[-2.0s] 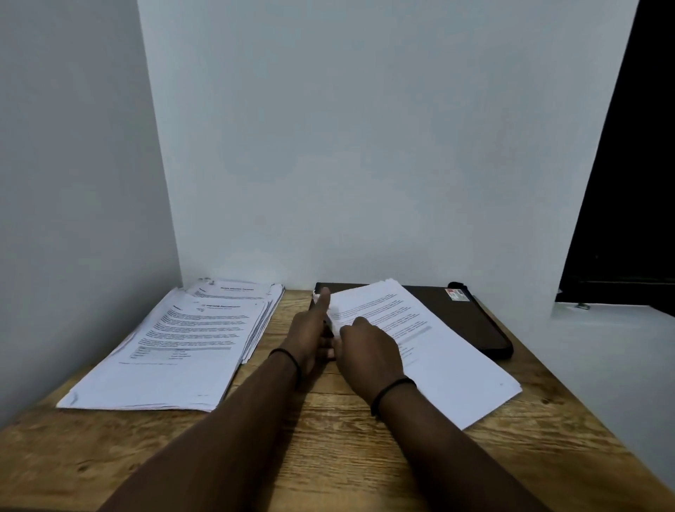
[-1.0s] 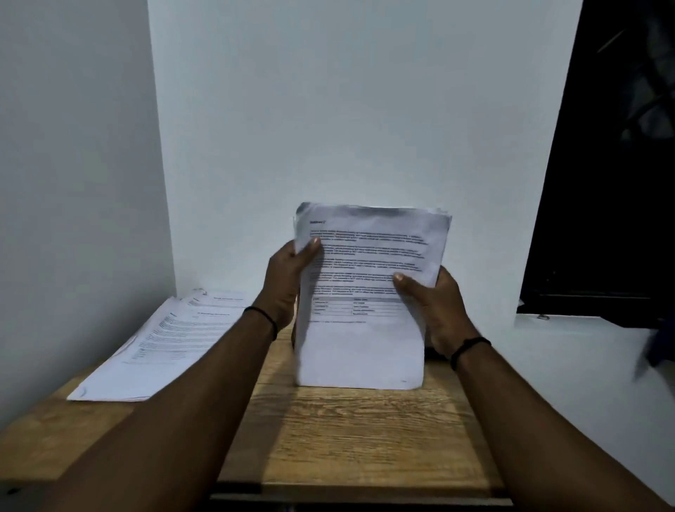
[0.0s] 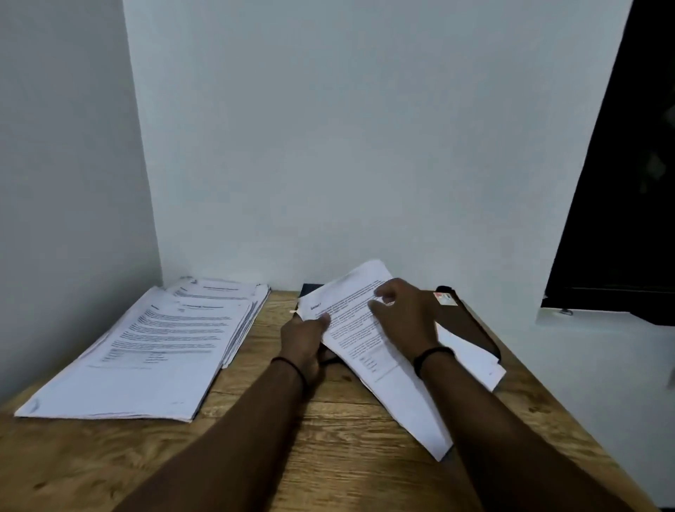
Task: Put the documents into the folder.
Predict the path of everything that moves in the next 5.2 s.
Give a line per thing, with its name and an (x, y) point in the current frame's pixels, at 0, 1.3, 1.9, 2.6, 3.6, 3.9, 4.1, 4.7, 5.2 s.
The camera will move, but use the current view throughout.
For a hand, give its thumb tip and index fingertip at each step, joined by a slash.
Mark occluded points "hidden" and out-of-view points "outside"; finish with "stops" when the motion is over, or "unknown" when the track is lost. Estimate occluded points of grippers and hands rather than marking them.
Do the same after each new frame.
thick stack of printed papers: (388, 350) (411, 349) (408, 350) (410, 353) (413, 353) (412, 354) (415, 354) stops
left hand: (332, 324)/(329, 313) (312, 307)/(332, 313) (299, 292)/(334, 308) (313, 317)/(333, 315) (306, 303)/(334, 311) (311, 301)/(336, 314) (313, 311)/(334, 316) (314, 312)/(334, 314) (306, 302)/(334, 312)
right hand: (372, 305)/(374, 298) (356, 314)/(346, 291) (311, 329)/(324, 330) (338, 313)/(344, 320) (315, 332)/(324, 325) (325, 323)/(338, 336) (333, 315)/(347, 326) (336, 319)/(339, 333) (327, 324)/(332, 326)

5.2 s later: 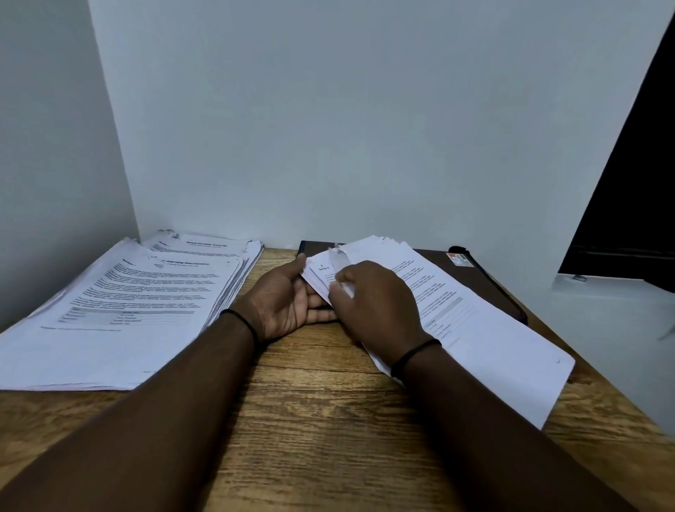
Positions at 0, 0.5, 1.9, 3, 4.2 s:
thick stack of printed papers: (443, 317) (442, 319) (451, 324) (462, 323) (400, 329)
left hand: (307, 256)/(339, 269) (321, 267)/(342, 274) (322, 269)/(337, 273) (337, 270)/(328, 270) outside/(148, 16)
right hand: (334, 280)/(338, 283) (335, 273)/(351, 292) (363, 266)/(358, 278) (354, 266)/(357, 290) (332, 142)/(383, 129)

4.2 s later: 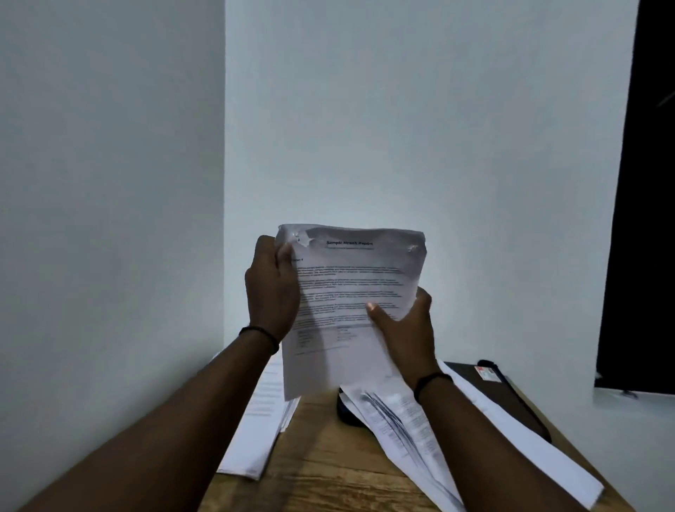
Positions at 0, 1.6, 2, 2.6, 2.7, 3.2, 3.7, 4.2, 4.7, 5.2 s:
thick stack of printed papers: (422, 435) (422, 435) outside (399, 357) (386, 368) (347, 320) (359, 274) (368, 389) (378, 389) (425, 444)
thin set of printed sheets with title: (348, 308) (388, 344) (455, 384) (444, 404) (448, 399) (508, 425) stops
left hand: (282, 243)/(283, 260) (321, 321)/(348, 345) (387, 413)/(388, 418) (378, 380)/(377, 381) (350, 357)/(349, 361) (303, 296)/(302, 302) (305, 254)/(305, 253) (336, 334)/(333, 326) (344, 334)/(345, 335) (352, 395)/(358, 390)
right hand: (369, 303)/(401, 290) (421, 378)/(421, 368) (509, 424)/(499, 417) (508, 434)/(493, 423) (514, 417)/(498, 408) (388, 340)/(418, 326) (391, 294)/(402, 278) (398, 356)/(407, 333) (406, 361)/(415, 346) (428, 395)/(445, 385)

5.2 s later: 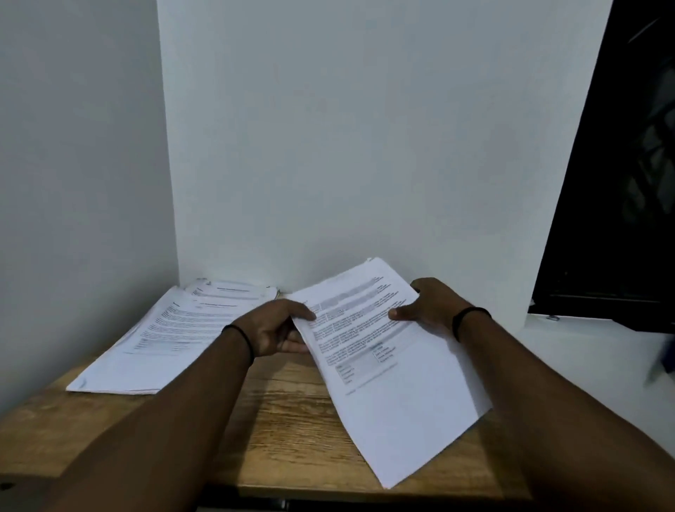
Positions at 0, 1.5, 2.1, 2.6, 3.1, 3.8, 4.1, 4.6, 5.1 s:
left hand: (315, 321)/(320, 317) (295, 302)/(321, 319) (285, 299)/(318, 323) (291, 298)/(319, 320) (294, 307)/(317, 322) (292, 300)/(321, 323) (298, 307)/(319, 322) (291, 297)/(318, 321) (293, 303)/(317, 323)
right hand: (387, 318)/(402, 310) (295, 333)/(317, 350) (295, 343)/(310, 340) (303, 333)/(323, 350) (310, 335)/(310, 332) (303, 334)/(318, 351) (340, 330)/(321, 312) (313, 335)/(321, 355) (330, 324)/(331, 306)

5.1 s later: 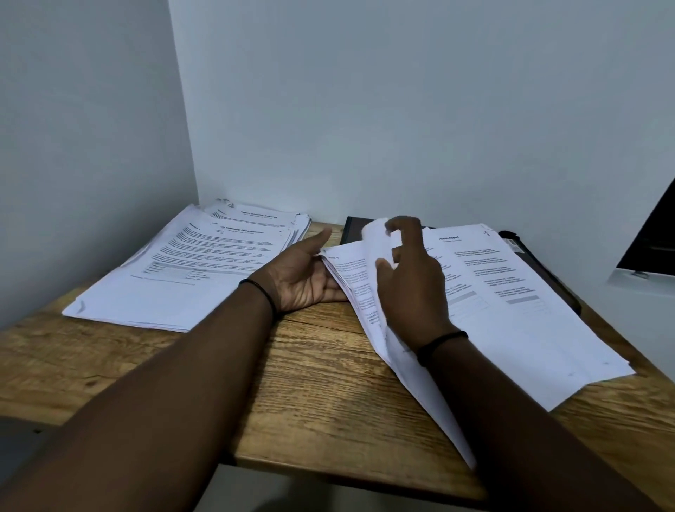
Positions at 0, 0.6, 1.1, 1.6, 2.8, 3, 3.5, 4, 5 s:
left hand: (333, 228)/(361, 257) (326, 223)/(361, 253) (332, 238)/(357, 256) (333, 223)/(359, 256) (342, 237)/(362, 257) (339, 248)/(356, 260) (328, 228)/(360, 256) (333, 241)/(357, 260) (332, 242)/(357, 259)
right hand: (382, 259)/(385, 235) (359, 270)/(367, 290) (388, 256)/(377, 224) (358, 273)/(368, 288) (365, 257)/(362, 273) (355, 265)/(358, 264) (345, 274)/(354, 272) (359, 258)/(371, 268) (377, 258)/(365, 248)

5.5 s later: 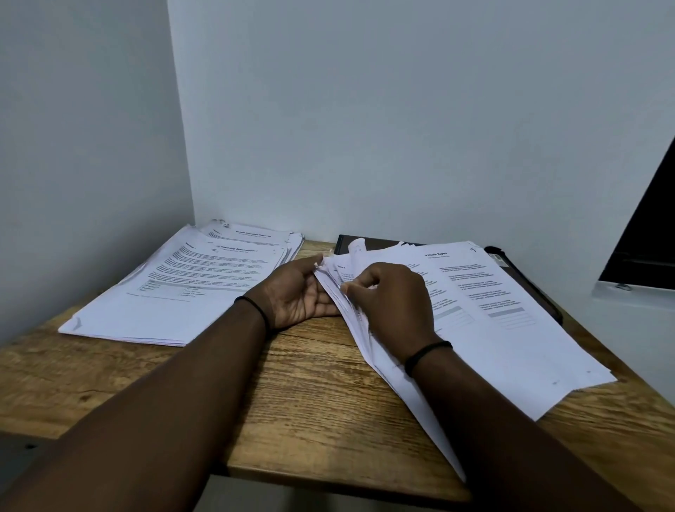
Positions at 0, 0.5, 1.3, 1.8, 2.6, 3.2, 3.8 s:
left hand: (324, 259)/(349, 274) (327, 263)/(350, 275) (325, 266)/(348, 275) (314, 245)/(348, 269) (328, 267)/(348, 275) stops
right hand: (348, 279)/(359, 293) (344, 280)/(350, 293) (341, 283)/(347, 287) (335, 286)/(345, 284) (363, 284)/(345, 281) stops

